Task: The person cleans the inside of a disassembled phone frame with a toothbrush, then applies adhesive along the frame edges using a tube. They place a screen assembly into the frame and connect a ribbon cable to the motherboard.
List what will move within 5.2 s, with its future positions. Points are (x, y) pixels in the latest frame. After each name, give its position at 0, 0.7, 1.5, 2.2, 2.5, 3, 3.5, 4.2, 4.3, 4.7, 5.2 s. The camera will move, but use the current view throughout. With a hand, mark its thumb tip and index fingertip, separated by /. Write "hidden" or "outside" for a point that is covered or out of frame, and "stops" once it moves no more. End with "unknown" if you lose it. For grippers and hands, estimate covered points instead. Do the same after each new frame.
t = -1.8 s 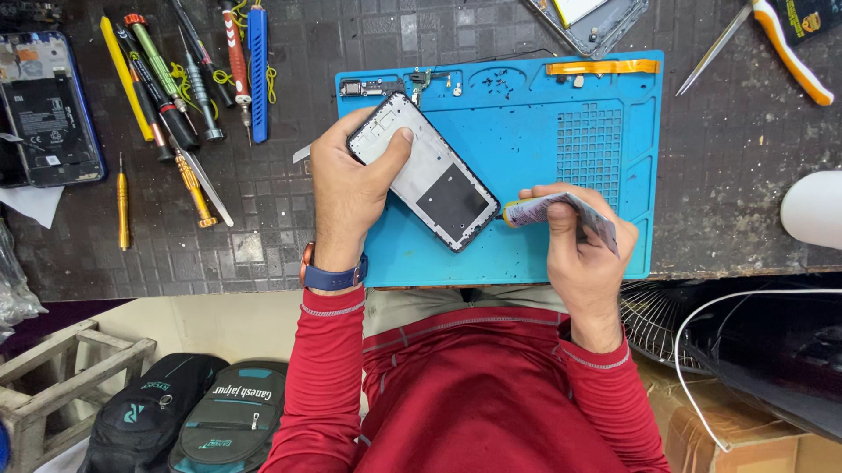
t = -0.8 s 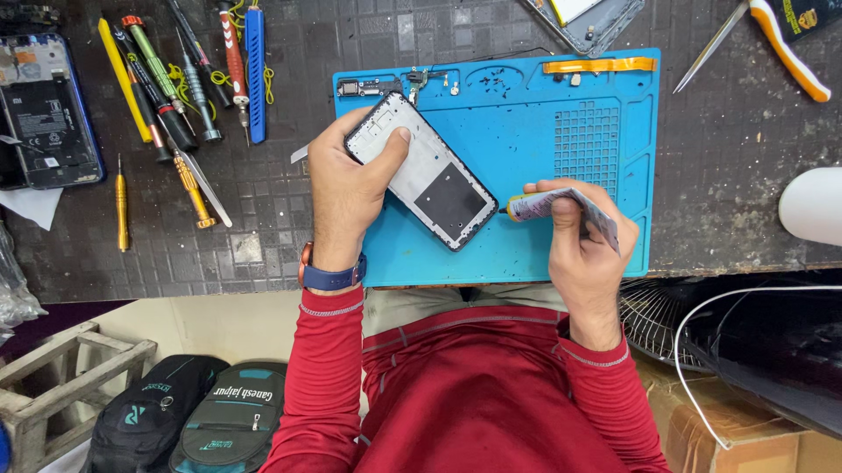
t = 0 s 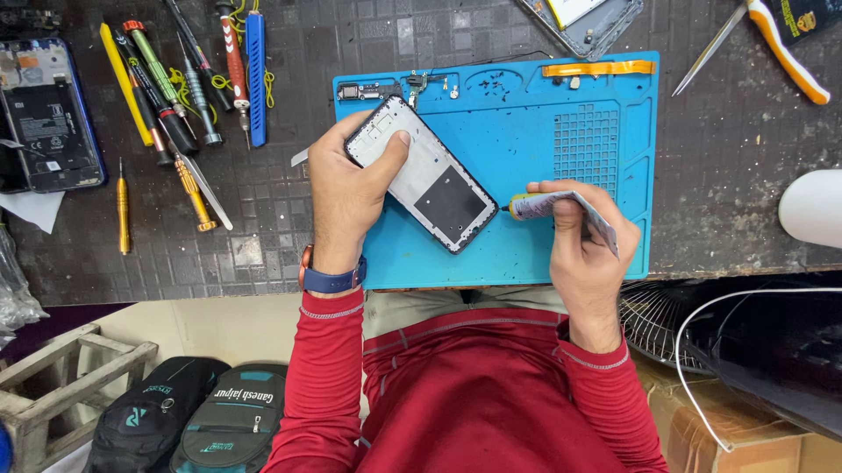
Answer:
phone frame with silver plate: (421, 173) (422, 173) (421, 176) (425, 173) (431, 177) (466, 220) (476, 243) stops
adhesive tube: (566, 209) (570, 206) (614, 210) (638, 208) (653, 212) (665, 215) (665, 213) (635, 228) (602, 251) (468, 270) (512, 301)
small black tube cap: hidden hidden hidden hidden hidden (376, 124) (376, 124) (474, 245) (503, 273) (452, 258) hidden
left hand: (405, 135)/(396, 118) (406, 135)/(397, 118) (406, 136)/(396, 118) (402, 133)/(400, 122) (399, 146)/(399, 131) (412, 211)/(391, 186) (380, 170)/(349, 144) (456, 242)/(469, 251) (486, 272)/(500, 284) (437, 249)/(467, 281) (535, 300)/(544, 284)
right hand: (558, 193)/(548, 184) (562, 194)/(553, 184) (599, 199)/(581, 183) (633, 199)/(599, 186) (659, 201)/(635, 190) (688, 203)/(654, 191) (682, 204)/(661, 202) (631, 230)/(644, 225) (588, 255)/(608, 254) (503, 322)/(507, 296) (532, 303)/(543, 277)

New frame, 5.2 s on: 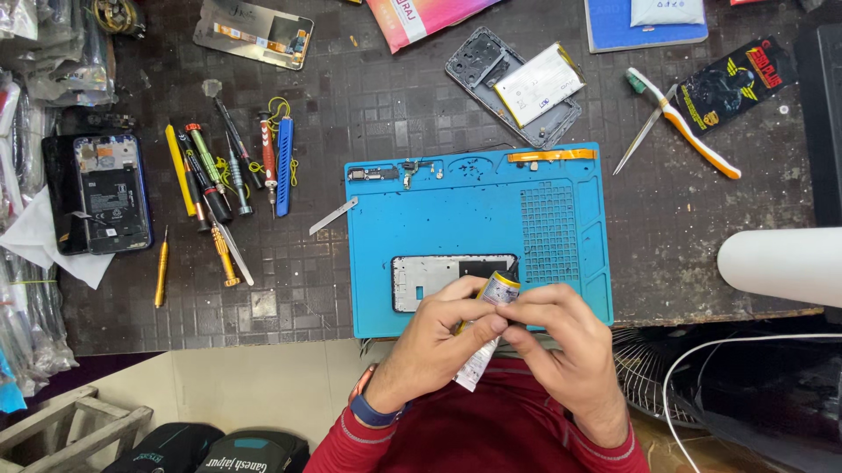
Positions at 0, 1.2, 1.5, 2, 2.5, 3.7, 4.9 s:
adhesive tube: (485, 326) (502, 332) (502, 334) (500, 335) (502, 335) (253, 245) hidden
small black tube cap: hidden (567, 301) (567, 303) (562, 305) (565, 306) (261, 211) hidden
phone screen assembly with orange ribbon cable: (254, 32) (254, 32) (254, 32) (254, 32) (254, 32) (254, 32) (287, 17)
left hand: (502, 321)/(512, 313) (491, 352)/(509, 300) (489, 356)/(511, 301) (486, 358)/(508, 302) (486, 358)/(509, 303) (277, 242)/(241, 223) (260, 53)/(275, 0)
right hand: (503, 329)/(508, 303) (568, 303)/(569, 276) (569, 303)/(565, 280) (567, 305)/(561, 284) (571, 305)/(563, 288) (563, 258)/(558, 252) (543, 260)/(539, 254)

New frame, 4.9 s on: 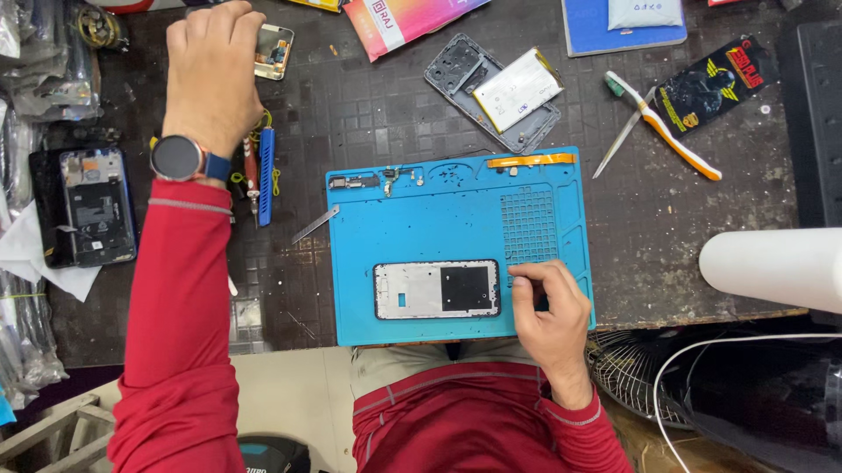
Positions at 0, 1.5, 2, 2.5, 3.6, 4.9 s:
phone frame with silver plate: (437, 289) (437, 289) (437, 289) (437, 289) (422, 274) (444, 256)
phone screen assembly with orange ribbon cable: (261, 47) hidden (576, 338) (622, 329) (627, 308) (556, 302)
right hand: (521, 276)/(517, 270) (525, 280)/(523, 274) (627, 387)/(534, 267) (621, 369)/(655, 254) (686, 306)/(607, 254) (520, 343)/(585, 262)

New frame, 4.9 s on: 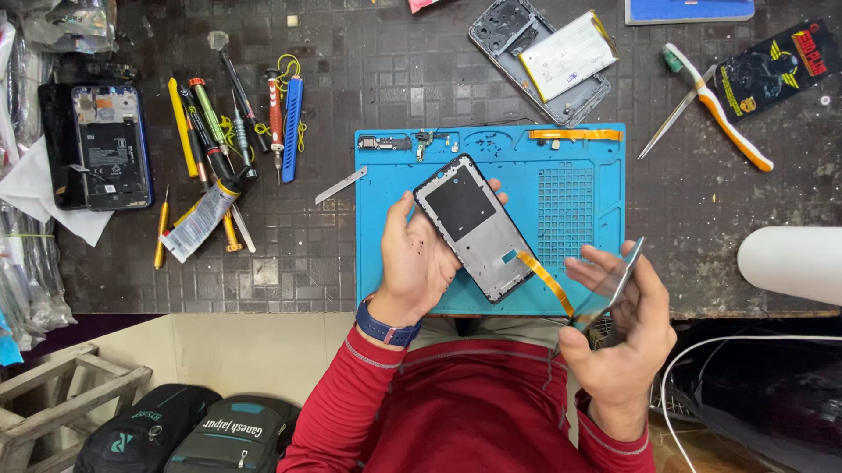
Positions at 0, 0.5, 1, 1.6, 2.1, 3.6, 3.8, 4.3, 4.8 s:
phone frame with silver plate: (475, 227) (478, 232) (507, 260) (513, 280) (515, 295) (479, 261) (468, 233) (488, 207) (449, 218)
phone screen assembly with orange ribbon cable: (608, 286) (575, 278) (577, 272) (544, 290) (534, 297) (487, 258) (480, 236) (495, 212) (457, 222)
left hand: (408, 188)/(476, 169) (417, 195)/(483, 179) (489, 279)/(509, 204) (502, 334)/(519, 235) (511, 348)/(525, 248) (485, 318)/(493, 209) (470, 270)/(461, 185) (447, 201)/(443, 180) (432, 190)/(482, 184)
right hand: (558, 326)/(634, 244) (528, 315)/(601, 241) (529, 320)/(595, 235) (518, 328)/(559, 238) (526, 318)/(543, 244) (485, 305)/(497, 244) (487, 279)/(493, 228) (549, 249)/(546, 221) (499, 272)/(515, 231)

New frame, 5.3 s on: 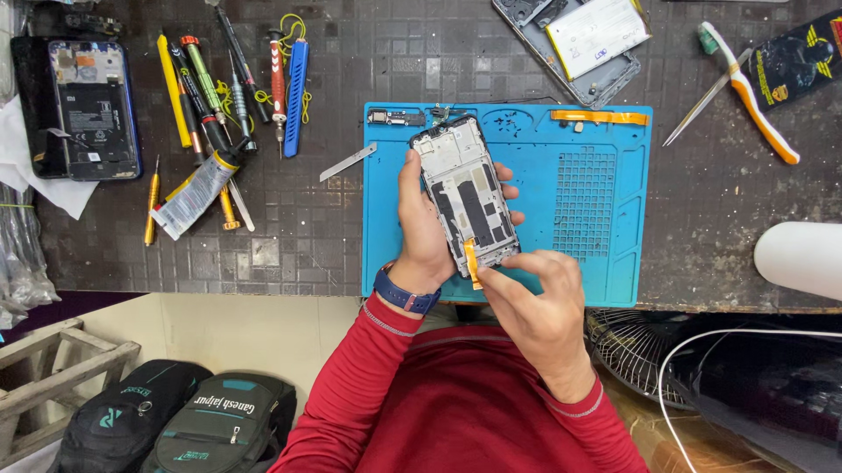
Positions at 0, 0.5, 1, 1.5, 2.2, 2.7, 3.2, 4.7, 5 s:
phone frame with silver plate: (464, 196) (466, 196) (470, 202) (469, 204) (561, 286) (559, 290) (543, 282) (546, 290) (546, 291)
phone screen assembly with orange ribbon cable: (466, 198) (467, 198) (470, 204) (470, 207) (561, 262) (547, 255) (536, 248) stops
left hand: (409, 152)/(490, 152) (414, 151)/(497, 156) (418, 151)/(503, 152) (398, 169)/(496, 155) (552, 313)/(553, 282) (537, 286)/(531, 264) (533, 291)/(522, 261) (528, 295)/(526, 270) (526, 296)/(521, 265)
right hand: (488, 285)/(487, 270) (491, 294)/(499, 294) (509, 255)/(542, 230) (519, 265)/(524, 264) (550, 291)/(596, 287) (549, 295)/(583, 284) (548, 283)/(570, 266) (542, 300)/(569, 266) (549, 305)/(580, 288)

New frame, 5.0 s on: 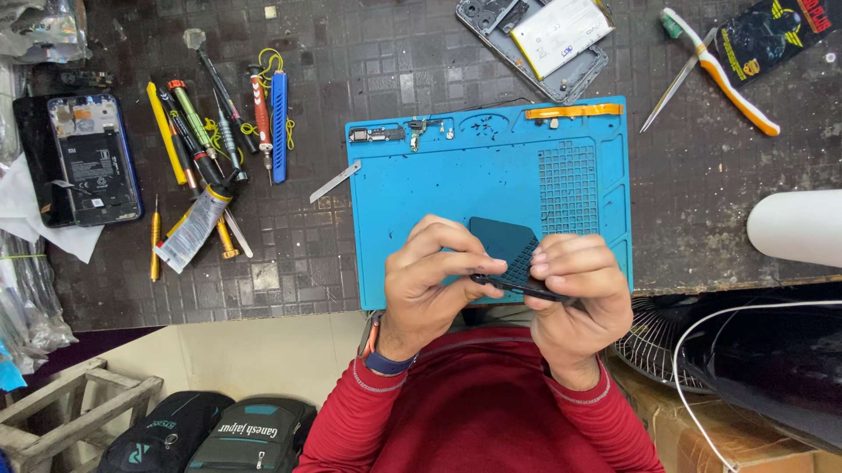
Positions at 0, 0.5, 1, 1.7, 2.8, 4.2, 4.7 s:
phone frame with silver plate: (521, 288) (516, 287) (515, 294) (509, 255) (532, 250) (542, 256) (544, 255)
phone screen assembly with orange ribbon cable: (507, 251) (506, 250) (507, 251) (510, 242) (532, 242) (550, 245) (551, 246)
left hand: (504, 294)/(495, 265) (503, 290)/(483, 262) (504, 289)/(483, 275) (461, 253)/(458, 234) (483, 247)/(484, 240) (517, 258)/(530, 242) (517, 255)/(533, 240)
right hand: (524, 300)/(554, 282) (520, 295)/(550, 286) (518, 297)/(548, 288) (542, 259)/(552, 253) (559, 253)/(583, 243) (579, 253)/(599, 248) (580, 251)/(605, 247)

